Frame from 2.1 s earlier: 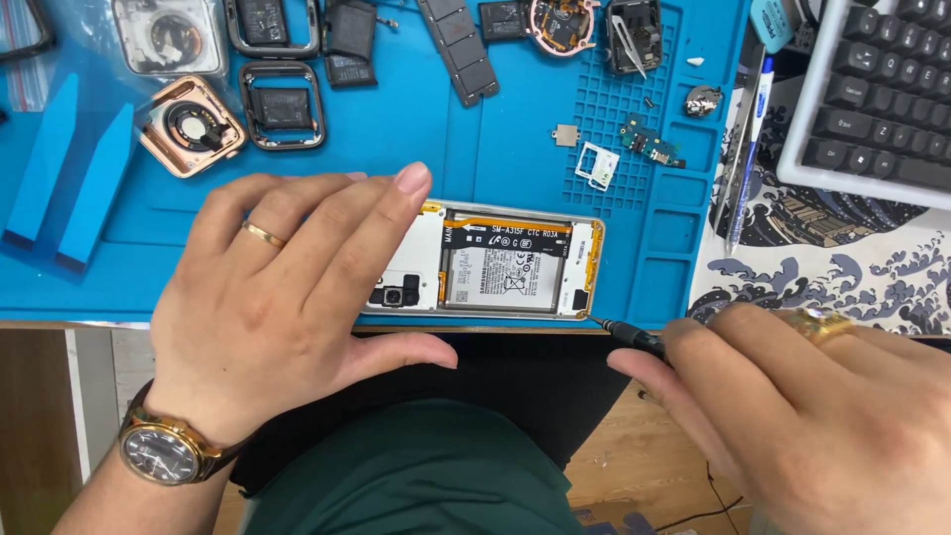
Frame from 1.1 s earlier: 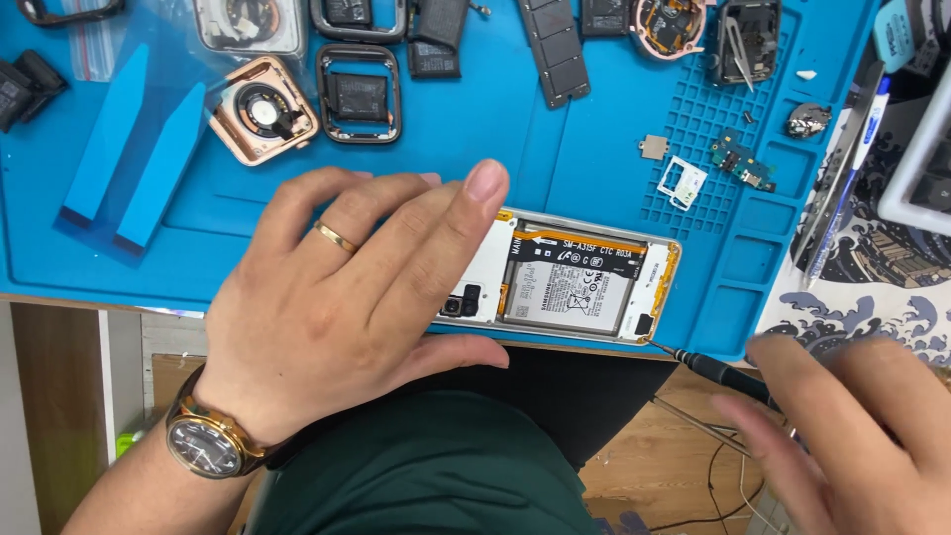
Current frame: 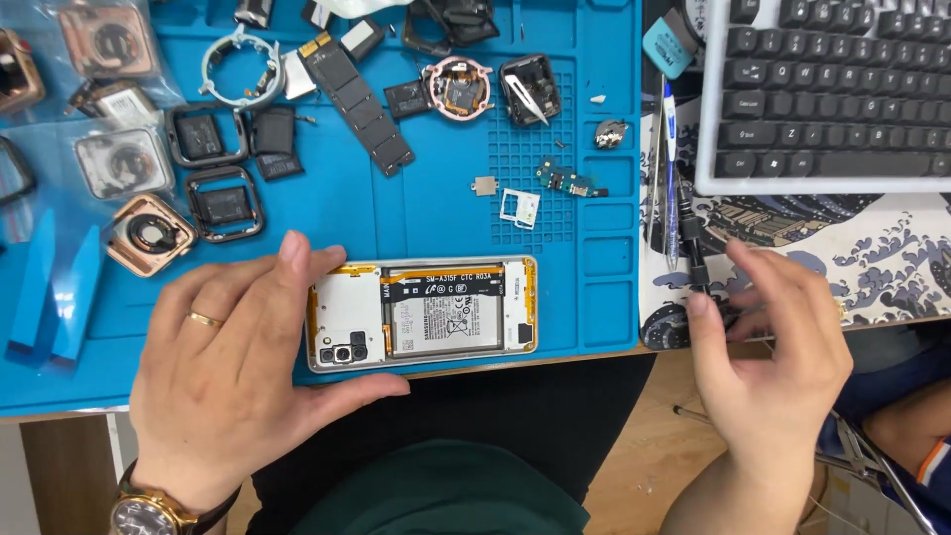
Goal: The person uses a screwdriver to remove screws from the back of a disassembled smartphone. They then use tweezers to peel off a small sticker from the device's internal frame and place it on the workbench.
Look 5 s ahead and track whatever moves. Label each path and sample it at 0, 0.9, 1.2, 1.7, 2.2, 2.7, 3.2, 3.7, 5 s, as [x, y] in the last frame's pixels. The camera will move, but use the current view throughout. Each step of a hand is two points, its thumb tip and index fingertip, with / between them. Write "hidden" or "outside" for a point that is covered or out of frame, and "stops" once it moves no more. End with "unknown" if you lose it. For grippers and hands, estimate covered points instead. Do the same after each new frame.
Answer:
black precision screwdriver: [692, 245] [692, 222] [692, 221] [684, 223] [686, 209] [686, 209] [686, 209] [686, 209] hidden
left hand: [409, 389]/[298, 241] [396, 394]/[319, 260] [388, 394]/[330, 304] [391, 392]/[348, 296] [393, 394]/[350, 297] [406, 391]/[364, 281] [411, 377]/[376, 263] [408, 382]/[370, 280] [418, 368]/[373, 264]
right hand: [704, 292]/[727, 253] [697, 259]/[719, 227] [699, 256]/[715, 229] [705, 251]/[707, 231] [738, 277]/[713, 268] [751, 308]/[714, 301] [651, 283]/[637, 272] [577, 240]/[538, 218] [574, 225]/[534, 214]

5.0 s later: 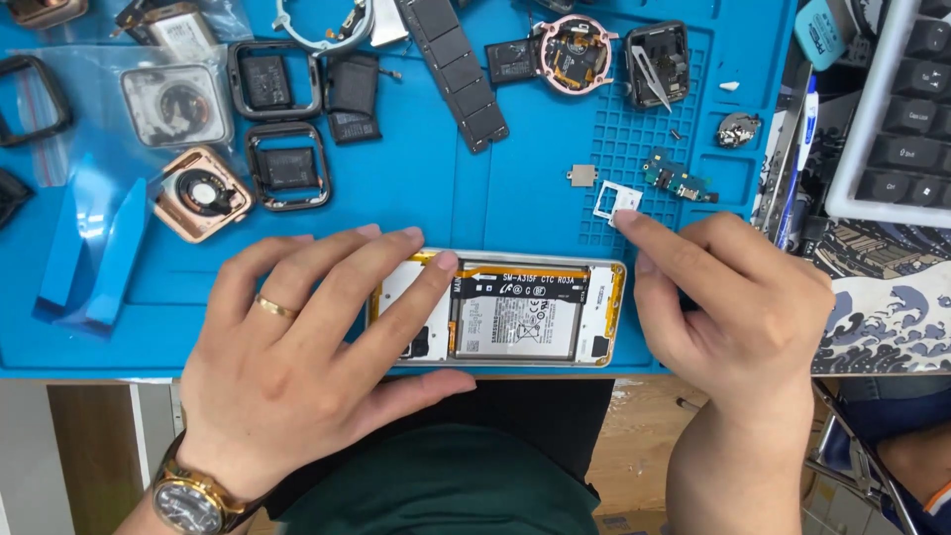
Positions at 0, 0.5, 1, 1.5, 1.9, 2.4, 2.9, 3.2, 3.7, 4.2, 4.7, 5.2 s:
opened smartphone: [496, 309] [496, 309] [496, 309] [496, 309] [496, 309] [496, 309] [496, 309] [499, 319] [514, 352] [424, 472] [385, 451] [435, 387]
white SIM card tray: [617, 204] [617, 204] [617, 204] [617, 204] [617, 204] [617, 204] [617, 204] [617, 204] [617, 204] [617, 204] [629, 226] [631, 234]
left hand: [474, 377]/[443, 259] [475, 392]/[442, 275] [487, 393]/[449, 273] [488, 388]/[448, 274] [490, 393]/[447, 272] [491, 377]/[449, 262] [418, 391]/[406, 268] [411, 385]/[413, 280] [422, 388]/[419, 322] outside/[480, 397] [368, 451]/[299, 368] [428, 370]/[480, 350]
right hand: [668, 236]/[627, 218] [672, 241]/[637, 228] [663, 244]/[639, 230] [660, 244]/[637, 230] [657, 247]/[631, 230] [656, 242]/[633, 231] [657, 314]/[658, 267] [578, 376]/[604, 247] [630, 361]/[610, 305] [563, 506]/[534, 407] [649, 268]/[653, 213] [644, 259]/[656, 246]

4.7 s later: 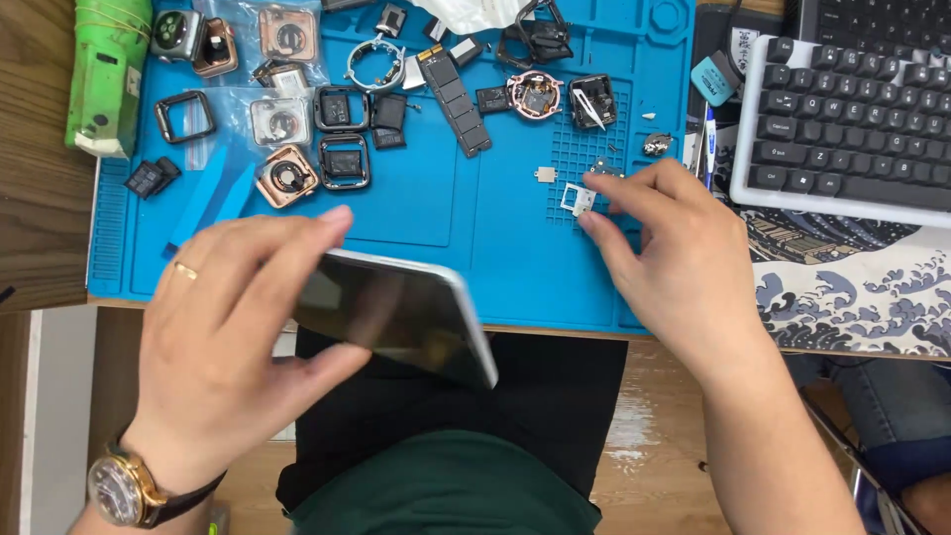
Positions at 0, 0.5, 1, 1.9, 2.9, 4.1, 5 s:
opened smartphone: [389, 315] [426, 274] [431, 260] [456, 254] [493, 260] [488, 266] [485, 277]
white SIM card tray: [578, 199] [583, 208] [553, 262] [561, 256] hidden hidden hidden
left hand: [378, 314]/[341, 216] [421, 258]/[452, 228] [435, 257]/[470, 219] [429, 237]/[487, 208] [482, 282]/[491, 195] [505, 302]/[480, 208] [504, 303]/[484, 201]
right hand: [587, 217]/[586, 177] [586, 216]/[592, 204] [549, 266]/[567, 242] [562, 264]/[573, 240] [579, 257]/[586, 229] [617, 278]/[610, 248] [629, 300]/[603, 245]

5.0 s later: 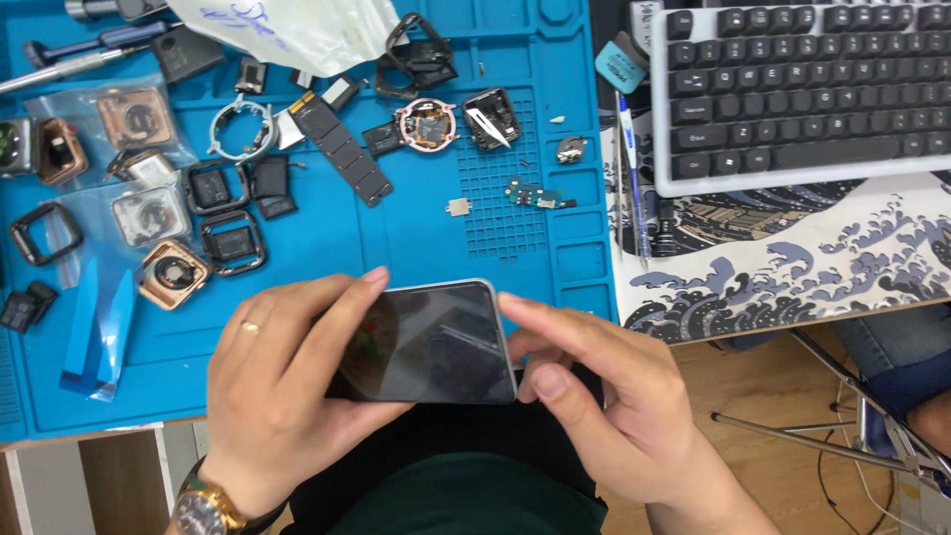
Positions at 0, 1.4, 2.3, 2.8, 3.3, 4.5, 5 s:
opened smartphone: [409, 342] [431, 372] [404, 307] [417, 302] stops
metal tweezers: [621, 193] [621, 193] [621, 193] [626, 197] [636, 182] hidden [734, 294]
left hand: [428, 373]/[378, 274] [446, 441]/[473, 355] [305, 433]/[392, 373] outside outside outside outside
right hand: [544, 366]/[511, 302] [494, 440]/[489, 316] [461, 359]/[439, 257] [636, 238]/[643, 227] [647, 228]/[664, 235] [729, 320]/[760, 285] [756, 291]/[758, 262]

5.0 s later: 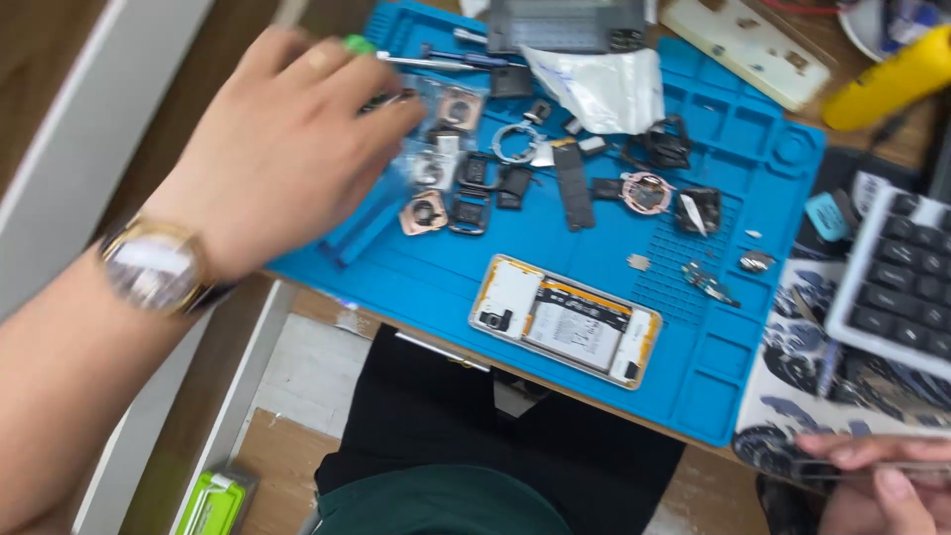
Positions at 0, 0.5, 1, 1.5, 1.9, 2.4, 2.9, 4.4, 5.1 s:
metal tweezers: [869, 468] [834, 506] [698, 470] [728, 453] [711, 462] [698, 481] [682, 485] [583, 462] [588, 427]
holographic sticker sheet: hidden hidden hidden hidden [545, 393] [492, 389] [485, 386] [548, 388] [549, 384]
blue silicone repair mat: [535, 204] [535, 204] [535, 204] [527, 205] [522, 212] [515, 217] [518, 221] [509, 227] [509, 227]
left hand: [392, 136]/[408, 105] [362, 290]/[387, 233] [507, 410]/[501, 378] [549, 416]/[574, 397] [518, 390]/[522, 378] [470, 381]/[469, 372] [450, 374]/[458, 375] [505, 381]/[513, 374] [528, 369]/[527, 370]
right hand: [898, 477]/[912, 449] [779, 491]/[793, 440] [687, 431]/[709, 410] [723, 414]/[755, 411] [710, 425]/[741, 415] [697, 436]/[722, 419] [674, 441]/[702, 439] [591, 416]/[592, 398] [568, 427]/[580, 422]

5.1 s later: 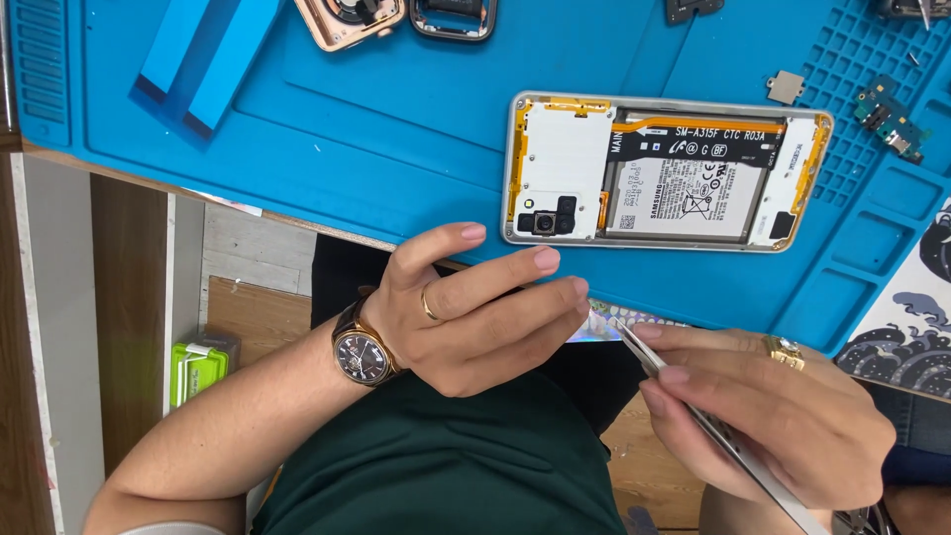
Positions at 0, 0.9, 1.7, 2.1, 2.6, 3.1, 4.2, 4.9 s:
metal tweezers: [713, 428] [729, 404] [706, 407] [707, 408] [708, 413] [715, 412] stops
left hand: [581, 308]/[577, 307] [570, 310]/[575, 313] [598, 341]/[586, 304] [590, 323]/[583, 302] [594, 327]/[586, 300] [598, 330]/[588, 300] [566, 319]/[580, 305] [563, 322]/[579, 306]
right hand: [639, 382]/[663, 379] [637, 367]/[652, 357] [637, 380]/[651, 369] [638, 386]/[652, 368] [632, 388]/[646, 369] [646, 385]/[660, 372] [640, 393]/[655, 375] [648, 403]/[653, 366]

